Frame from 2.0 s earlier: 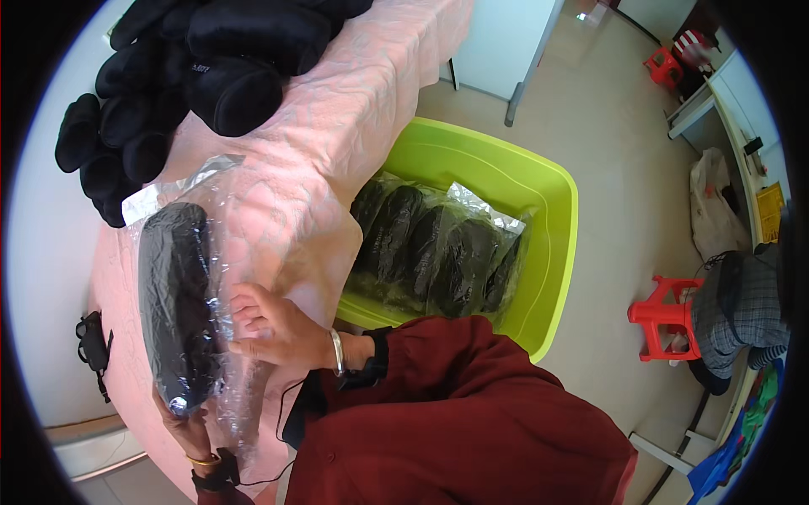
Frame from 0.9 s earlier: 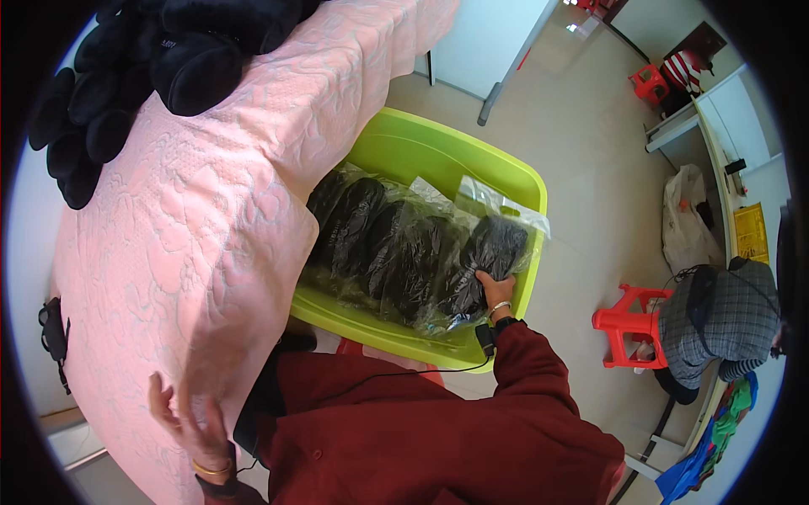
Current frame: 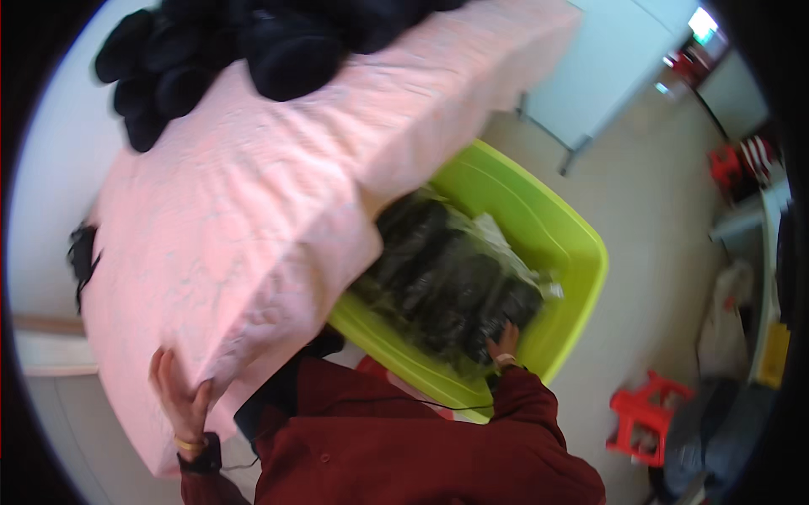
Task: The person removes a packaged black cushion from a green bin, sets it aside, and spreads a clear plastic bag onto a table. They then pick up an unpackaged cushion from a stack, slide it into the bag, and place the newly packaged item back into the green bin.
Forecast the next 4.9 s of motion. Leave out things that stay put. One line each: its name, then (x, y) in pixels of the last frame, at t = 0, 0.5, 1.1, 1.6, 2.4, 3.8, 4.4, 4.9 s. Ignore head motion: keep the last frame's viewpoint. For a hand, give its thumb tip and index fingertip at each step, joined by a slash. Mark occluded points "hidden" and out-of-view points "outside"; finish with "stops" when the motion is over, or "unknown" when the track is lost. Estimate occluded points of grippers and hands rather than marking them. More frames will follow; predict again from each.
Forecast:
black cushion packaged in clear plastic: (508, 316) (494, 299) hidden hidden hidden hidden hidden hidden
clear plastic bag with white handle strip: hidden hidden hidden hidden hidden (191, 488) (124, 352) (136, 354)
left hand: (205, 382)/(166, 351) (235, 374)/(188, 342) (214, 406)/(178, 402) (274, 426)/(272, 444) (294, 477)/(291, 492) (208, 501)/(207, 502) (196, 409)/(177, 407) (161, 425)/(137, 420)
right hand: (484, 339)/(507, 319) (484, 299)/(494, 290) (257, 355)/(238, 352) (214, 377)/(173, 373) (213, 369)/(174, 364) (216, 371)/(173, 374) (216, 376)/(186, 361) (232, 377)/(213, 371)

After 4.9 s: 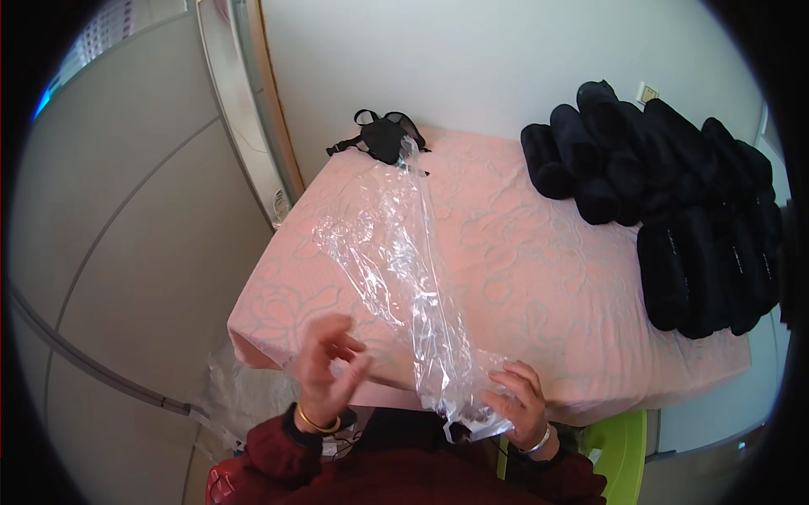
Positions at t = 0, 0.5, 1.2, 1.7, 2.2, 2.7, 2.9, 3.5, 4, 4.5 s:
clear plastic bag with white handle strip: (407, 284) (365, 321) (361, 324) (379, 325) (398, 273) (421, 308) (434, 315) (445, 313) (449, 313) (449, 299)
left hand: (365, 358)/(348, 322) (297, 234)/(281, 195) (288, 249)/(288, 250) (308, 258)/(312, 271) (271, 274)/(274, 288) (282, 330)/(284, 337) (292, 303)/(285, 288) (318, 330)/(311, 307) (329, 325)/(325, 296) (313, 320)/(309, 299)
right hand: (487, 411)/(485, 394) (479, 426)/(466, 421) (486, 428)/(470, 424) (493, 430)/(476, 426) (557, 359)/(549, 340) (573, 366)/(576, 349) (543, 390)/(540, 376) (510, 378)/(508, 366) (562, 369)/(561, 356) (565, 355)/(577, 330)

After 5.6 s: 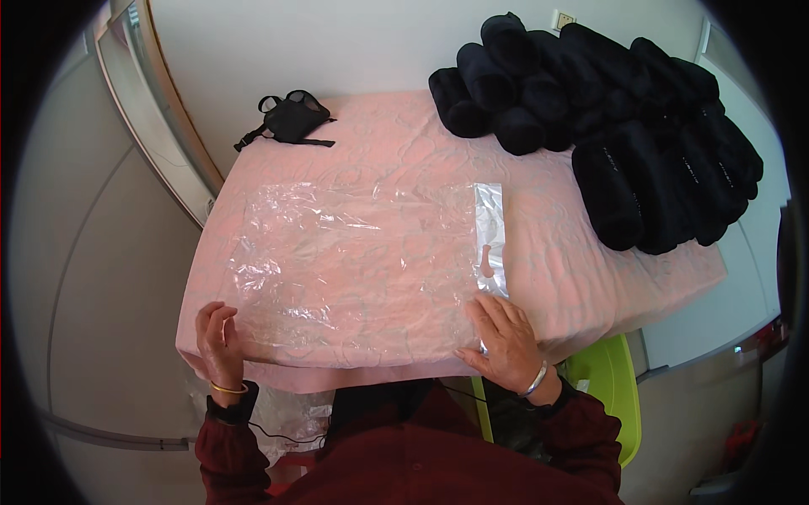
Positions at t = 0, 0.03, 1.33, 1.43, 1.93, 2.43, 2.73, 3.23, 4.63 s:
clear plastic bag with white handle strip: (369, 265) (369, 264) (372, 260) (373, 251) (377, 251) (385, 249) (381, 260) (378, 262) (383, 273)
left hand: (233, 318)/(232, 311) (231, 316)/(230, 308) (282, 339)/(276, 317) (281, 332)/(277, 313) (419, 374)/(406, 323) (350, 379)/(312, 328) (340, 400)/(311, 358) (373, 385)/(346, 325) (343, 375)/(307, 325)
right hand: (467, 343)/(472, 305) (469, 340)/(475, 303) (452, 359)/(462, 309) (454, 364)/(467, 315) (414, 361)/(420, 305) (441, 371)/(456, 312) (459, 391)/(472, 338) (451, 369)/(453, 307) (450, 371)/(470, 309)

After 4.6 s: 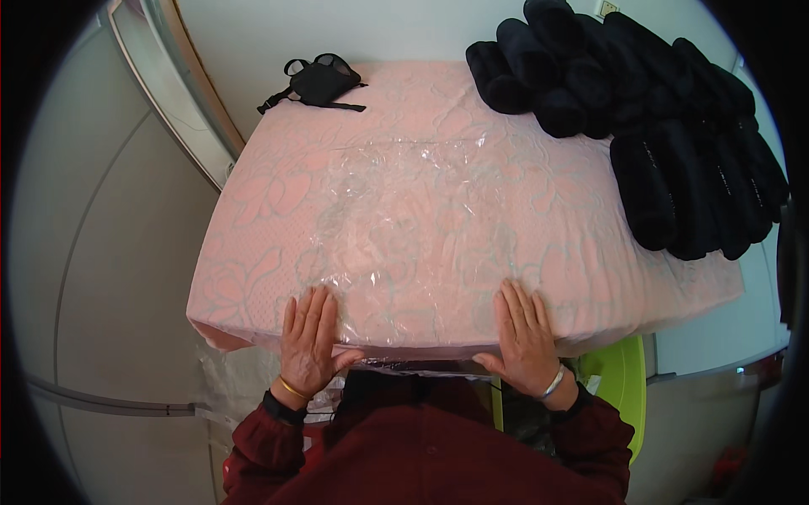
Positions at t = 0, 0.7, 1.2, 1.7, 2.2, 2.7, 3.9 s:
clear plastic bag with white handle strip: (415, 250) (411, 258) (415, 280) (410, 287) (417, 280) (377, 272) (357, 272)
left hand: (364, 355)/(329, 300) (415, 365)/(389, 298) (364, 375)/(327, 311) (389, 385)/(353, 320) unknown
right hand: (475, 358)/(502, 296) (460, 353)/(478, 291) (483, 373)/(511, 315) (436, 366)/(440, 306) (478, 350)/(498, 285) (512, 350)/(532, 307) (417, 380)/(408, 369)

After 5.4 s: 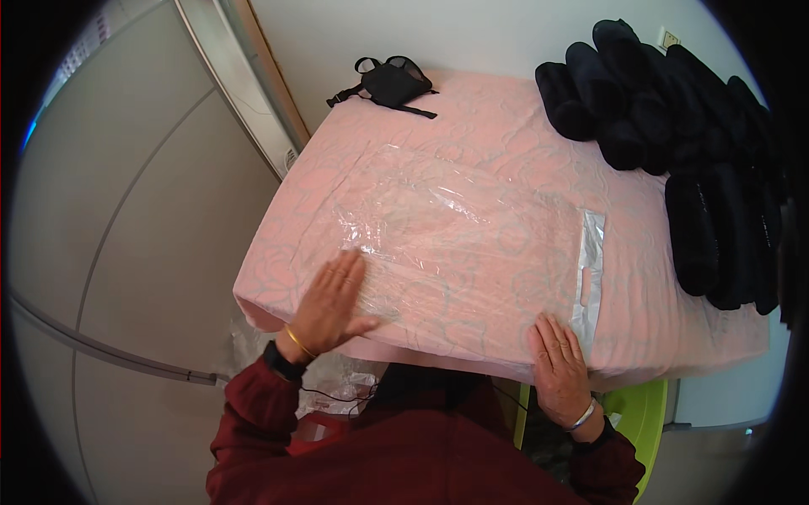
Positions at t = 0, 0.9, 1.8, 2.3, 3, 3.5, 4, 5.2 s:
clear plastic bag with white handle strip: (455, 252) (454, 262) (455, 287) (457, 285) (467, 292) (455, 287) (509, 253) (521, 264)
left hand: (384, 328)/(363, 262) (464, 344)/(446, 281) (414, 365)/(396, 302) (437, 339)/(417, 272) (382, 356)/(356, 291) (509, 376)/(499, 303) (383, 331)/(360, 288) (381, 307)/(371, 278)
right hand: (545, 359)/(536, 328) (511, 361)/(532, 300) (526, 384)/(555, 321) (524, 382)/(560, 305) (547, 369)/(570, 309) (536, 362)/(560, 299) (573, 330)/(606, 291) (543, 406)/(571, 352)

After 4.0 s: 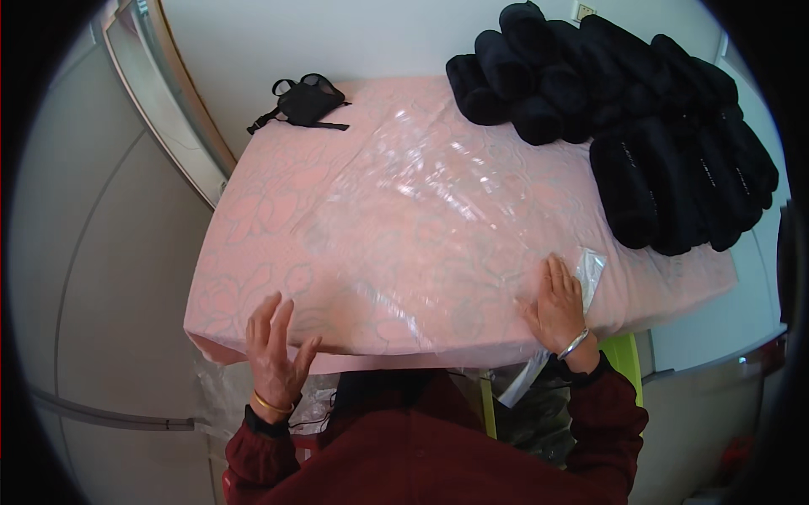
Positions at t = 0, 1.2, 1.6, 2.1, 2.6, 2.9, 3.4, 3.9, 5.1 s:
clear plastic bag with white handle strip: (436, 246) (446, 255) (433, 261) (423, 271) (429, 268) (418, 263) (431, 263) (409, 255) (423, 263)
left hand: (323, 344)/(292, 307) (316, 321)/(302, 295) (328, 354)/(329, 333) (292, 341)/(302, 328) (283, 332)/(285, 312) (289, 337)/(278, 300) (286, 325)/(286, 308) (259, 317)/(254, 301) (341, 339)/(305, 286)
right hand: (513, 307)/(539, 262) (501, 385)/(514, 329) (413, 369)/(409, 339) (401, 365)/(414, 301) (532, 311)/(552, 272) (492, 336)/(513, 288) (456, 362)/(482, 303) (507, 349)/(532, 304) unknown

